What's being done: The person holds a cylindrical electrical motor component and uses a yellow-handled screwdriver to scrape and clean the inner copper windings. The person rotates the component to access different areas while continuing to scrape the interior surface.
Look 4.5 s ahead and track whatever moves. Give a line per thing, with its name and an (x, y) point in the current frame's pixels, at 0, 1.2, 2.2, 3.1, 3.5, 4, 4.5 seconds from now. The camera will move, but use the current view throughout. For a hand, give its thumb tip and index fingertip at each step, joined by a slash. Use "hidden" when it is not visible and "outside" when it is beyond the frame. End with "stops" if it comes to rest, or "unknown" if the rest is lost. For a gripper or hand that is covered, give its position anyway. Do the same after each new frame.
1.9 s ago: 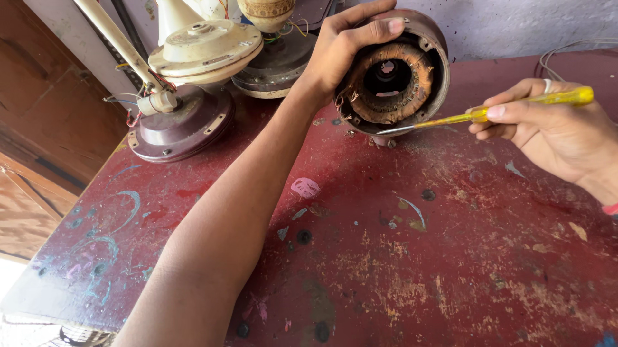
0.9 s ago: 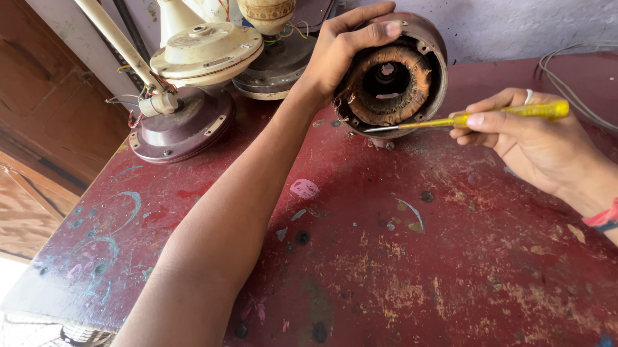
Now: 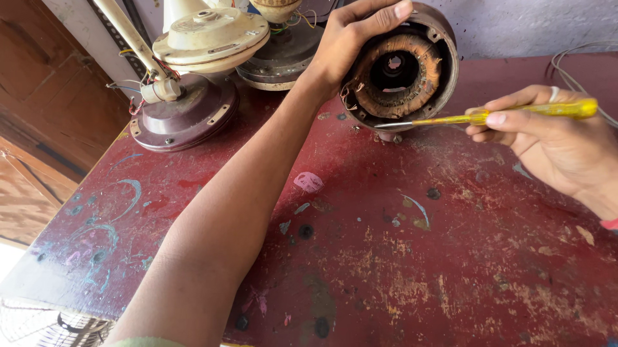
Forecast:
yellow-handled screwdriver: (487, 117) (494, 118) (516, 111) (486, 117) (481, 115) (488, 115) (495, 118)
right hand: (496, 117)/(487, 114) (502, 116)/(496, 119) (517, 113)/(512, 117) (502, 114)/(493, 111) (498, 112)/(490, 112) (500, 116)/(493, 118) (491, 121)/(488, 120)

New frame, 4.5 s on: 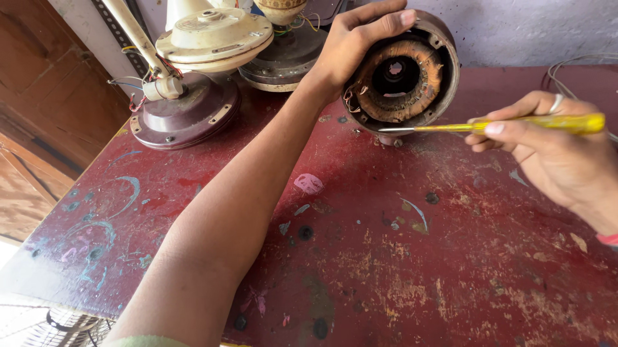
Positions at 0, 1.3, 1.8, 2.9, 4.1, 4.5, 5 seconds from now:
round motor housing with copper windings: (401, 74) (416, 86) (416, 81) (414, 78) (416, 74) (417, 75) (411, 74)
yellow-handled screwdriver: (492, 126) (507, 159) (444, 186) (447, 181) (512, 156) (485, 138) (499, 127)
left hand: (405, 19)/(405, 8) (434, 40)/(430, 11) (431, 30)/(424, 9) (431, 24)/(422, 9) (425, 15)/(396, 13) (424, 17)/(402, 25) (417, 16)/(405, 21)
right hand: (488, 129)/(486, 128) (515, 157)/(513, 138) (424, 201)/(422, 182) (422, 187)/(430, 179) (489, 150)/(502, 145) (467, 140)/(468, 133) (485, 116)/(485, 121)

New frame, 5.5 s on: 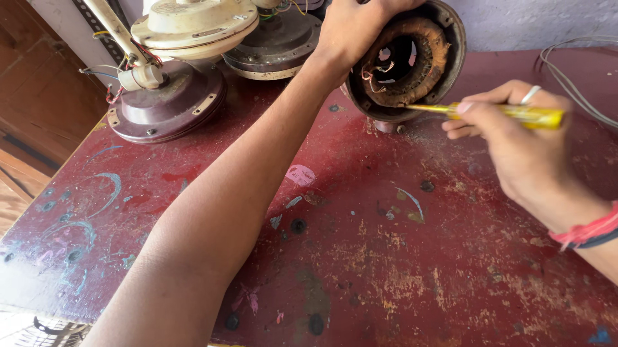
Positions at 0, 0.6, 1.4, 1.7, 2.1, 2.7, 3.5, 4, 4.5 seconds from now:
yellow-handled screwdriver: (483, 112) (491, 111) (508, 114) (499, 128) (417, 155) (444, 170) (465, 134) (481, 134) (477, 137)
left hand: (410, 2)/(397, 9) (414, 1)/(402, 7) (424, 1)/(415, 5) outside outside (433, 0)/outside (423, 4)/outside outside/(402, 12) outside/(398, 9)
right hand: (466, 103)/(466, 102) (476, 109)/(479, 107) (499, 105)/(503, 108) (476, 123)/(479, 124) (399, 171)/(397, 153) (421, 172)/(423, 164) (441, 132)/(441, 123) (466, 124)/(465, 124) (457, 134)/(461, 124)

